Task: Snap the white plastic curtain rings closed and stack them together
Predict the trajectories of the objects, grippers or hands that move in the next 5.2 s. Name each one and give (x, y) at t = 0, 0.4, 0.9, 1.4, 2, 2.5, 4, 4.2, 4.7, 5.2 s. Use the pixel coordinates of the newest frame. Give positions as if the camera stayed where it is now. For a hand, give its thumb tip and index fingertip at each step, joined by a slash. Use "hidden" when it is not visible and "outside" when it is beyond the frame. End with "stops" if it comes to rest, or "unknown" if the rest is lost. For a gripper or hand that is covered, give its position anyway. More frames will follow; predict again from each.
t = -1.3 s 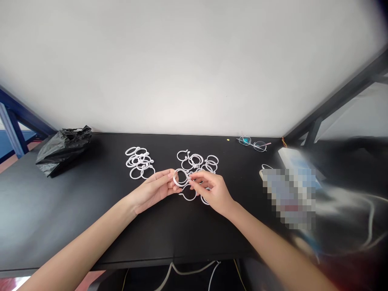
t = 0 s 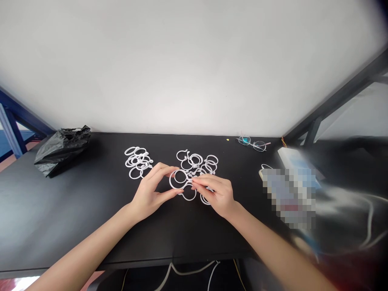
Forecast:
white plastic curtain ring: (178, 179) (178, 179) (178, 179) (134, 161) (135, 164) hidden hidden hidden hidden hidden
left hand: (182, 188)/(180, 171) (182, 187)/(180, 172) (181, 186)/(181, 173) (144, 163)/(140, 155) (146, 165)/(141, 158) (178, 185)/(183, 180) (180, 182)/(183, 171) stops

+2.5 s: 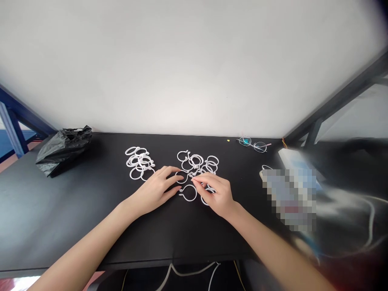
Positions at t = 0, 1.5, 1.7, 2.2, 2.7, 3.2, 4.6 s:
white plastic curtain ring: (181, 177) (182, 176) (182, 176) (181, 177) (182, 177) (157, 154) (155, 156)
left hand: (179, 186)/(184, 180) (181, 183)/(184, 172) (182, 184)/(183, 172) (181, 183)/(182, 172) (181, 183)/(184, 173) (157, 162)/(155, 151) (164, 169)/(160, 168)
right hand: (197, 182)/(191, 183) (197, 179)/(192, 177) (197, 180)/(193, 179) (197, 181)/(194, 180) (197, 181)/(194, 181) (198, 178)/(197, 172) (184, 196)/(184, 191)

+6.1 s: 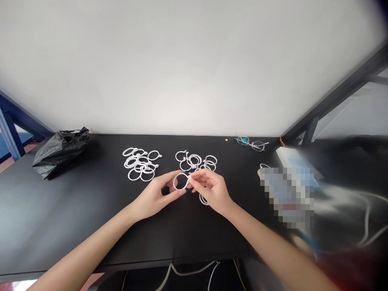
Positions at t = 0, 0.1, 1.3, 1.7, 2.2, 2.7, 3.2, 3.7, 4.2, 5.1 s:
white plastic curtain ring: (181, 182) (180, 182) (179, 178) (178, 179) (178, 180) (152, 155) (140, 160) hidden hidden hidden
white plastic curtain ring: (185, 166) (185, 166) (185, 166) (185, 166) (185, 166) (185, 166) (185, 166) (185, 166) (180, 171) (182, 178)
left hand: (184, 189)/(186, 173) (184, 189)/(185, 174) (179, 183)/(182, 175) (179, 185)/(181, 175) (180, 185)/(181, 175) (154, 161)/(150, 152) (152, 165)/(148, 156) (177, 180)/(181, 167) (178, 180)/(182, 177) (176, 175)/(176, 181)
right hand: (190, 183)/(191, 179) (190, 182)/(191, 180) (193, 180)/(189, 179) (194, 180)/(189, 182) (195, 181)/(191, 184) (198, 176)/(194, 173) (199, 176)/(193, 174) (199, 175)/(194, 173) (199, 175)/(194, 173) (190, 183)/(188, 182)

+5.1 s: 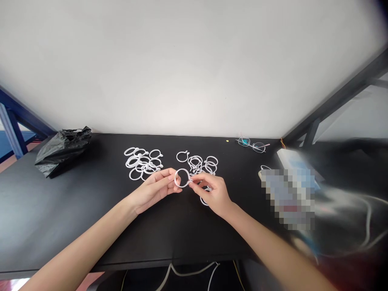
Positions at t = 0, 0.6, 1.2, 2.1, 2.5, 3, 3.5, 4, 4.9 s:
white plastic curtain ring: (182, 178) (180, 179) (181, 179) (180, 181) (180, 180) (145, 158) (136, 158) hidden hidden
white plastic curtain ring: (182, 157) (182, 157) (182, 157) (182, 157) (182, 157) (182, 157) (182, 157) (182, 157) (183, 172)
left hand: (176, 175)/(177, 181) (182, 188)/(182, 173) (182, 188)/(182, 176) (180, 190)/(181, 176) (180, 190)/(181, 176) (156, 163)/(152, 154) (147, 162)/(142, 155) (164, 167)/(165, 158) (179, 169)/(181, 174)
right hand: (190, 184)/(189, 182) (191, 183)/(187, 182) (194, 181)/(190, 179) (195, 182)/(191, 183) (195, 181)/(191, 183) (197, 179)/(197, 176) (198, 178)/(196, 176) (198, 177)/(196, 175) (197, 178)/(198, 162)

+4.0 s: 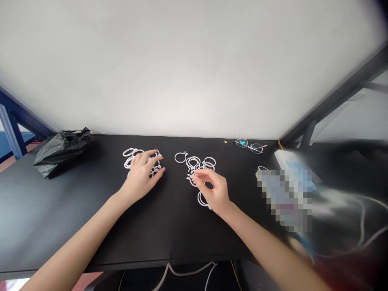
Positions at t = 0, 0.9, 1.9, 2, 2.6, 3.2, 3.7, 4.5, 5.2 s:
white plastic curtain ring: (180, 158) (181, 172) (181, 175) (180, 175) (179, 174) (179, 172) (143, 158) hidden hidden
left hand: (162, 167)/(163, 159) (177, 169)/(178, 174) (183, 181)/(185, 173) (182, 179)/(184, 171) (181, 181)/(182, 173) (179, 178)/(180, 168) (153, 163)/(148, 157) (181, 186)/(184, 179) (182, 187)/(188, 181)
right hand: (195, 178)/(194, 175) (194, 178)/(195, 162) (192, 179)/(190, 178) (193, 178)/(189, 177) (194, 179)/(188, 179) (194, 179)/(189, 176) (196, 176)/(192, 174) (192, 180)/(189, 178) (196, 173)/(194, 175)

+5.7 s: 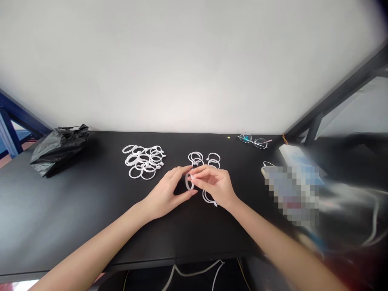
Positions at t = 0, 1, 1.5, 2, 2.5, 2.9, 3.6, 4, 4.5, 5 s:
white plastic curtain ring: (190, 181) (182, 176) (181, 176) (170, 163) (156, 159) (156, 160) (159, 161) (160, 161) hidden hidden
white plastic curtain ring: (199, 181) (199, 181) (199, 181) (199, 181) (199, 181) (199, 181) (199, 181) (198, 180) (194, 185) (189, 178)
left hand: (194, 191)/(195, 170) (187, 180)/(186, 169) (186, 179)/(187, 171) (177, 167)/(173, 158) (161, 161)/(158, 154) (159, 161)/(158, 156) (162, 162)/(159, 154) (163, 163)/(159, 155) (186, 182)/(189, 175) (185, 173)/(189, 178)
right hand: (194, 182)/(195, 181) (197, 177)/(193, 177) (198, 177)/(193, 180) (199, 173)/(194, 172) (196, 177)/(193, 175) (195, 179)/(192, 178) (197, 176)/(195, 181) (200, 173)/(197, 177) (197, 176)/(193, 172) (196, 178)/(196, 175)

